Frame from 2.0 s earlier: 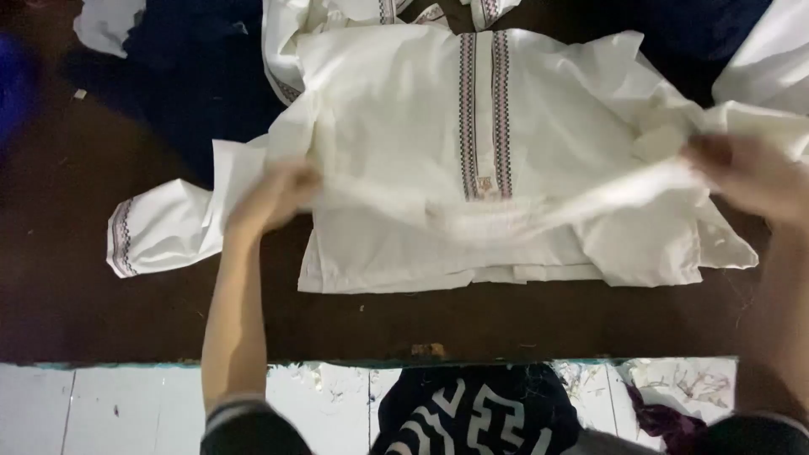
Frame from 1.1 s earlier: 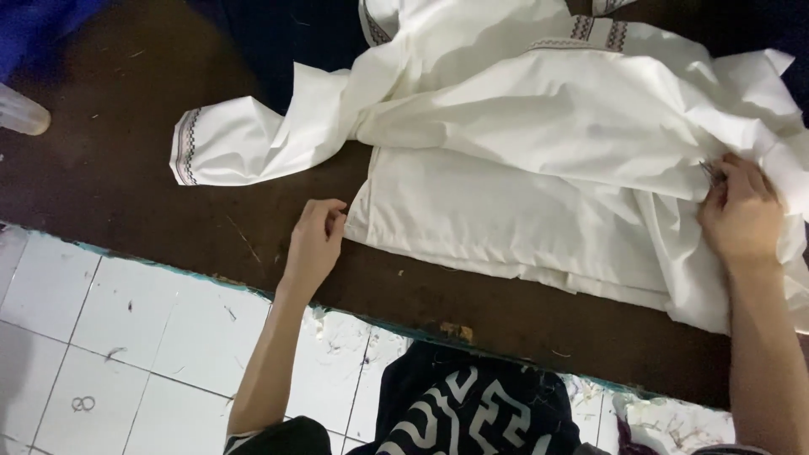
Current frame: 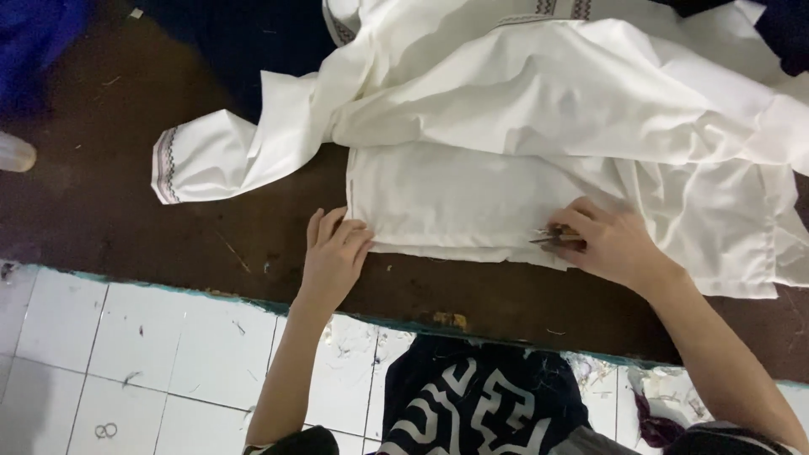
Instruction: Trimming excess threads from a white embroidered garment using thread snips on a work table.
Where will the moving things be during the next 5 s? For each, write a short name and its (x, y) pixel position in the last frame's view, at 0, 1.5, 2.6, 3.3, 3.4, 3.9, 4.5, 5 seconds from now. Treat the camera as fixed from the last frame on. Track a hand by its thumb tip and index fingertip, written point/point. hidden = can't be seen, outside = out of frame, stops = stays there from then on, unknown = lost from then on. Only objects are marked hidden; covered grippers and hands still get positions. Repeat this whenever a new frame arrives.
white embroidered shirt: (537, 126) (532, 121) (521, 132) (532, 142) (535, 146) (535, 145) (517, 140) (527, 151)
thread snips: (559, 236) (561, 195) (627, 218) (676, 297) (671, 307) (728, 310) (808, 340) (745, 262)
left hand: (371, 241)/(370, 235) (427, 192)/(427, 194) (199, 324)/(210, 331) (376, 222)/(370, 184) (372, 227)/(365, 189) (345, 223)/(329, 217) (295, 195)/(285, 191) (339, 162)/(315, 170)
right hand: (550, 246)/(553, 222) (552, 209)/(570, 177) (608, 224)/(614, 204) (674, 303)/(678, 275) (655, 308)/(679, 271) (706, 301)/(737, 278) (786, 325)/(789, 330) (715, 247)/(787, 249)

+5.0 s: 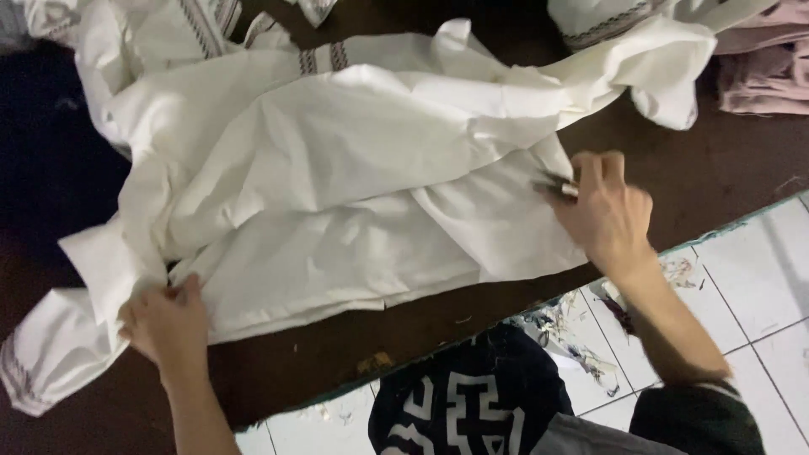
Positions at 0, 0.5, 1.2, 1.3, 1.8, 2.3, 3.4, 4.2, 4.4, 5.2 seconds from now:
thread snips: (561, 187) (601, 141) (631, 203) (639, 201) (613, 153) (617, 145) (637, 157) (600, 162) (598, 159) (618, 155)
left hand: (192, 278)/(174, 297) (155, 281)/(155, 286) (161, 310)/(149, 322) (162, 309)/(149, 324) (530, 210)/(540, 198) (566, 150)/(581, 131) (576, 158)/(580, 145) (568, 151)/(570, 146) (566, 153)/(568, 146) (577, 151)/(572, 141)
right hand: (535, 187)/(583, 161) (579, 146)/(600, 163) (610, 208)/(616, 216) (622, 202)/(631, 213) (596, 162)/(613, 135) (608, 146)/(603, 150) (626, 154)/(625, 150) (593, 172)/(599, 177) (592, 168)/(595, 178) (605, 157)/(603, 173)

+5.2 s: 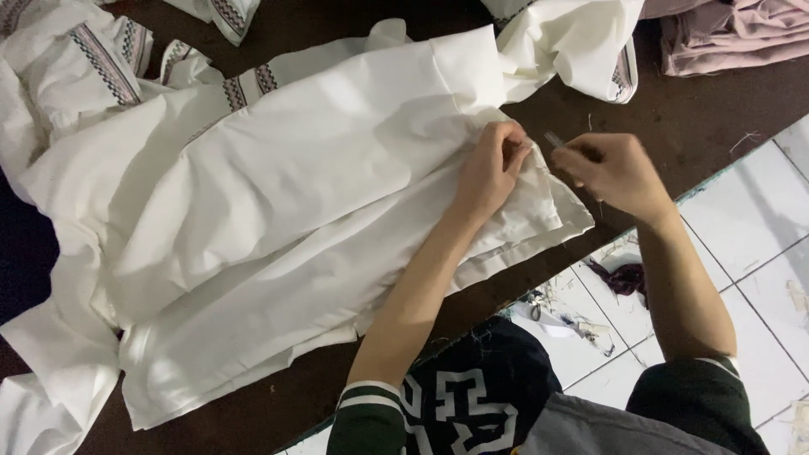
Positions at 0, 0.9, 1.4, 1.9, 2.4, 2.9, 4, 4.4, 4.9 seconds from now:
white embroidered shirt: (303, 209) (309, 206) (310, 209) (307, 213) (307, 211) (312, 208) (334, 206) (331, 213) (330, 211)
thread snips: (569, 148) (572, 257) (579, 254) (605, 238) (574, 209) (569, 203) (607, 173) (566, 178) (457, 267)
left hand: (528, 148)/(521, 138) (536, 234)/(549, 234) (544, 231)/(543, 232) (570, 286)/(556, 290) (547, 252)/(533, 224) (506, 201)/(511, 216) (206, 389)/(169, 371) (239, 387)/(193, 374) (270, 379)/(270, 374)
right hand: (556, 153)/(557, 168) (576, 260)/(573, 247) (572, 273)/(582, 255) (589, 250)/(598, 232) (553, 211)/(577, 237) (540, 201)/(538, 192) (593, 177)/(586, 162) (544, 179)/(557, 161) (465, 265)/(444, 256)

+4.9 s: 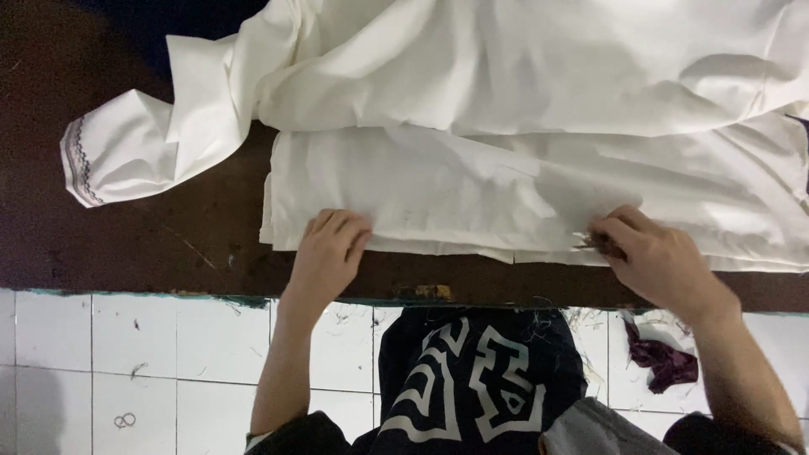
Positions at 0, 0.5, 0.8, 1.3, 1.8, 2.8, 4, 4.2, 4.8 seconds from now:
white embroidered shirt: (518, 114) (514, 105) (514, 106) (516, 100) (519, 98) (515, 102) (520, 72) (521, 75) (516, 77)
thread snips: (598, 244) (571, 237) (545, 270) (539, 242) (513, 116) (525, 105) (554, 130) (546, 139) (562, 133)
left hand: (368, 236)/(368, 232) (464, 229)/(462, 201) (487, 254)/(489, 251) (456, 196)/(443, 182) (459, 143)/(449, 142) (403, 277)/(411, 245) (509, 39)/outside (513, 65)/outside (539, 156)/(536, 130)
right hand: (608, 247)/(592, 226) (562, 226)/(565, 210) (551, 274)/(543, 248) (533, 244)/(523, 218) (502, 122)/(503, 109) (504, 104)/(539, 71) (550, 142)/(553, 115) (553, 149)/(557, 130) (560, 140)/(568, 137)

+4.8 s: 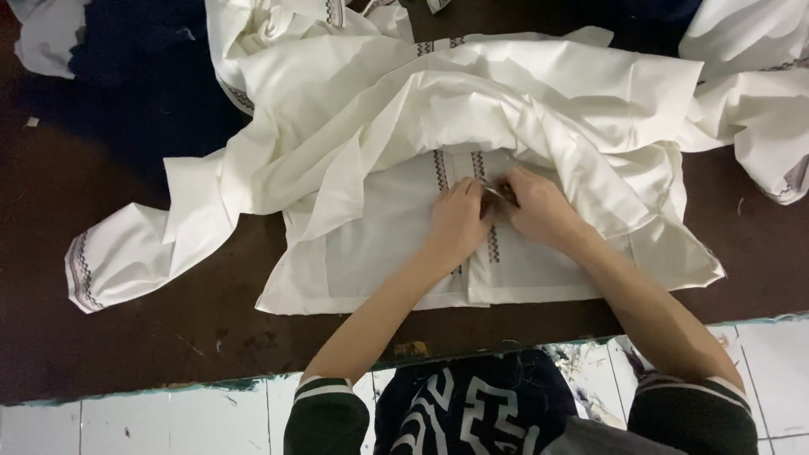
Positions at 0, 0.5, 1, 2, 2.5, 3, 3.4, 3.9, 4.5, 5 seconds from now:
thread snips: (501, 192) (520, 208) (505, 220) (503, 185) (516, 169) (514, 173) (514, 176) (481, 207) (469, 209) (497, 210)
left hand: (489, 213)/(482, 191) (479, 196)/(478, 198) (479, 195)/(479, 197) (478, 190)/(475, 192) (556, 326)/(542, 312) (479, 326)/(477, 291) (475, 314)/(471, 314) (478, 309)/(476, 310) (477, 316)/(472, 319) (488, 353)/(490, 329)
right hand: (500, 198)/(507, 195) (512, 229)/(531, 222) (502, 229)/(515, 231) (488, 194)/(521, 203) (499, 183)/(520, 165) (509, 185)/(526, 172) (510, 188)/(525, 171) (479, 208)/(475, 186) (467, 214)/(460, 188) (492, 217)/(475, 189)

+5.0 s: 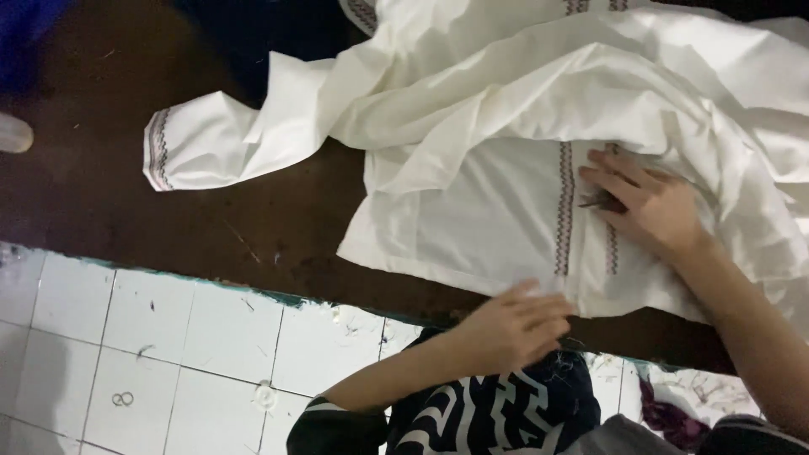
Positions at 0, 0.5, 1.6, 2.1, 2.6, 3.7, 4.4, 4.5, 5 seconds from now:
white embroidered shirt: (575, 139) (573, 139) (569, 140) (567, 144) (555, 155) (533, 154) (540, 154) stops
thread snips: (603, 202) (604, 202) (602, 197) (602, 199) (602, 200) (385, 208) (418, 204) (436, 220) (453, 248)
left hand: (553, 347)/(562, 324) (375, 197)/(359, 189) (370, 215)/(366, 207) (363, 207)/(362, 209) (343, 209)/(343, 211) (336, 211)/(342, 210) (368, 214)/(373, 215) (388, 226)/(394, 222) (410, 231)/(420, 232)
right hand: (592, 208)/(586, 173) (593, 200)/(589, 174) (592, 198)/(587, 173) (592, 196)/(588, 174) (590, 195)/(590, 177) (381, 219)/(388, 200) (408, 218)/(413, 194) (428, 236)/(433, 213) (435, 257)/(447, 247)

